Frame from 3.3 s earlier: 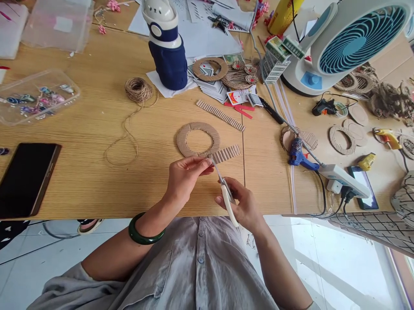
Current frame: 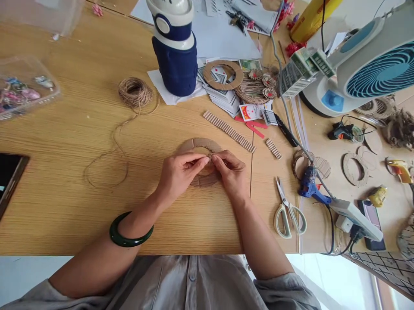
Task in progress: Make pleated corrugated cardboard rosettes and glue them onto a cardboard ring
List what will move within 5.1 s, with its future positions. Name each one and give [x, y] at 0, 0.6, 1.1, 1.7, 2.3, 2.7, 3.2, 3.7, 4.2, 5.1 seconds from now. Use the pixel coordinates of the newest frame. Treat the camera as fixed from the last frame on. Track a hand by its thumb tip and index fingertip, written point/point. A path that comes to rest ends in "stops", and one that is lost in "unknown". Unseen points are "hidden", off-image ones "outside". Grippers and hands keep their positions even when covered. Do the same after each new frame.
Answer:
pleated cardboard rosette strip: [210, 158] [210, 157] [211, 155] [209, 156] [207, 157] [208, 158] [205, 160] [201, 171] [207, 161] [203, 158]
large creased cardboard ring: [200, 162] [200, 162] [200, 162] [200, 162] [200, 162] [200, 162] [200, 162] [195, 180] stops
left hand: [211, 159]/[212, 160] [212, 160]/[212, 157] [212, 159]/[210, 156] [206, 156]/[210, 149] [204, 155]/[202, 150] [203, 155]/[203, 153] [201, 160]/[207, 147] [199, 173]/[208, 146] [207, 165]/[209, 156] [202, 152]/[203, 152]
right hand: [212, 156]/[210, 162] [210, 156]/[207, 156] [210, 157]/[209, 156] [207, 160]/[206, 158] [210, 157]/[210, 156] [214, 154]/[215, 154] [211, 161]/[207, 161] [206, 172]/[202, 170] [210, 162]/[211, 164] [209, 158]/[210, 156]

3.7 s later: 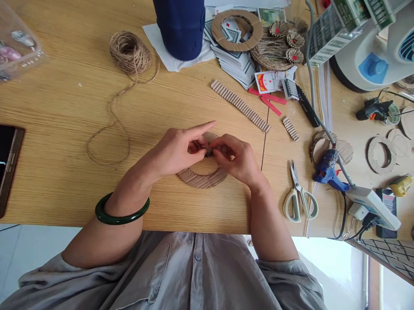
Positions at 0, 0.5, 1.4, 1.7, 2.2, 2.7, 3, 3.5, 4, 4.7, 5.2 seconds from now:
pleated cardboard rosette strip: [210, 150] [216, 139] [212, 135] [210, 134] [211, 137] [212, 144] [214, 149] [215, 153] [213, 159] [217, 143] [216, 143]
left hand: [207, 153]/[218, 121] [217, 143]/[218, 133] [211, 127]/[212, 128] [209, 124]/[210, 125] [207, 124]/[208, 134] [208, 135]/[210, 144] [218, 143]/[216, 147] [218, 147]/[218, 151] [217, 152]/[215, 156] [219, 139]/[218, 141] [219, 140]/[216, 142]
right hand: [215, 151]/[210, 150] [219, 141]/[221, 143] [219, 135]/[220, 133] [218, 134]/[219, 135] [219, 135]/[219, 136] [212, 146]/[216, 144] [212, 151]/[217, 142] [213, 153]/[216, 140] [213, 155]/[216, 139] [215, 154]/[220, 146] [215, 150]/[216, 147]

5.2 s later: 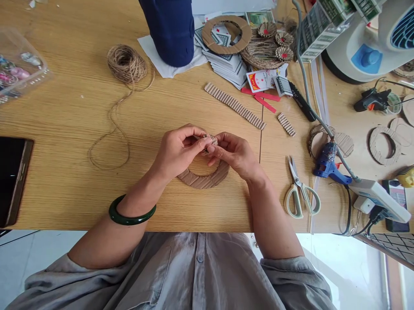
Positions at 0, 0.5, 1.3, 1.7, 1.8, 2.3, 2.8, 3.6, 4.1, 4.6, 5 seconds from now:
pleated cardboard rosette strip: [210, 142] [210, 142] [212, 144] [213, 144] [213, 145] [211, 147] [212, 145] [207, 144] [206, 150] stops
left hand: [213, 140]/[211, 141] [210, 137]/[208, 139] [214, 143]/[211, 145] [214, 143]/[210, 142] [213, 141]/[209, 142] [212, 142]/[210, 143] [213, 145]/[211, 137] [210, 139]/[211, 138] [204, 145]/[207, 148] stops
right hand: [208, 148]/[211, 146] [205, 149]/[210, 147] [204, 153]/[212, 150] [203, 153]/[212, 149] [204, 152]/[212, 149] [203, 149]/[216, 152] [206, 146]/[217, 149] [209, 138]/[215, 142] [211, 144]/[209, 146] [210, 147]/[212, 151] [213, 148]/[212, 152]

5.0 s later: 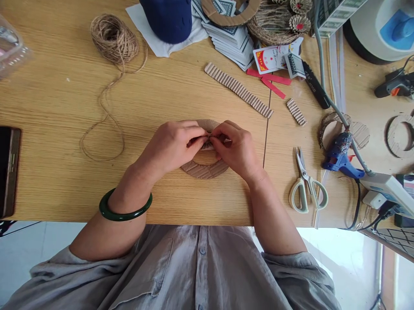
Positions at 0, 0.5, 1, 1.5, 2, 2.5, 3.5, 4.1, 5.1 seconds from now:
pleated cardboard rosette strip: [208, 143] [208, 146] [208, 141] [210, 132] [213, 132] [210, 129] [216, 130] [212, 132] [210, 133]
left hand: [204, 136]/[209, 142] [207, 140]/[210, 145] [207, 129]/[208, 139] [208, 123]/[207, 132] [213, 122]/[214, 119] [209, 118]/[208, 126] [214, 126]/[211, 131] [212, 122]/[212, 124] [207, 124]/[206, 127]
right hand: [214, 139]/[213, 142] [216, 140]/[213, 141] [205, 137]/[210, 138] [211, 134]/[210, 140] [211, 128]/[217, 134] [206, 136]/[210, 138] [222, 119]/[220, 127] [217, 121]/[217, 129] [220, 121]/[219, 129]

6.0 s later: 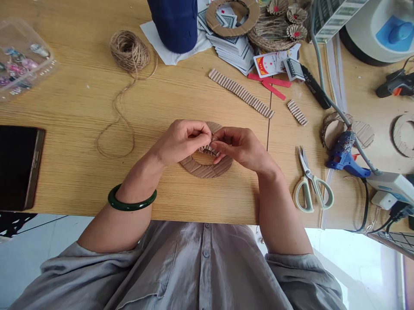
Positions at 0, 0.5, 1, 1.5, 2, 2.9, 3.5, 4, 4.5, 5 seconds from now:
white-handled scissors: [310, 180] [310, 180] [310, 180] [310, 180] [310, 180] [308, 181] [286, 136] stops
pleated cardboard rosette strip: [210, 148] [213, 150] [213, 161] [211, 134] [213, 141] [213, 141] [212, 142] [212, 144] [213, 144] [217, 142]
blue hot glue gun: [344, 154] [344, 154] [344, 154] [344, 154] [344, 154] [344, 154] [344, 154] [344, 154] [339, 155] outside
left hand: [209, 138]/[208, 146] [213, 142]/[214, 146] [218, 154]/[215, 158] [215, 120]/[212, 128] [217, 126]/[214, 128] [219, 127]/[214, 127] [217, 126]/[214, 128] [222, 131]/[216, 131] [220, 130]/[216, 131] [221, 129]/[221, 127]
right hand: [207, 144]/[210, 148] [209, 146]/[216, 151] [215, 162]/[221, 154] [219, 135]/[220, 133] [243, 118]/[237, 127] [308, 188]/[309, 181] [307, 144]/[304, 141] [356, 175]/[361, 155] [340, 169]/[343, 152] outside

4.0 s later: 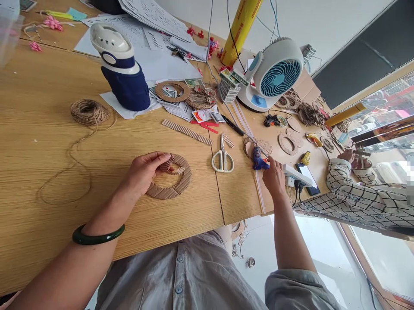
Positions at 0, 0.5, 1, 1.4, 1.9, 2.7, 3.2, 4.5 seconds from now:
pleated cardboard rosette strip: [169, 166] [170, 167] [172, 164] [165, 163] [162, 158] [162, 160] stops
blue hot glue gun: [260, 160] [258, 160] [289, 152] [214, 142] [202, 150] [201, 156] stops
left hand: [174, 156]/[171, 157] [173, 156]/[171, 157] [173, 155]/[174, 154] [169, 150]/[167, 153] [163, 144]/[163, 148] [164, 143]/[160, 143] stops
right hand: [267, 169]/[266, 157] [261, 168]/[259, 158] [283, 155]/[275, 156] [205, 146]/[207, 155] [193, 155]/[195, 163] [192, 162]/[196, 171] [192, 161]/[198, 173] [190, 160]/[202, 173]

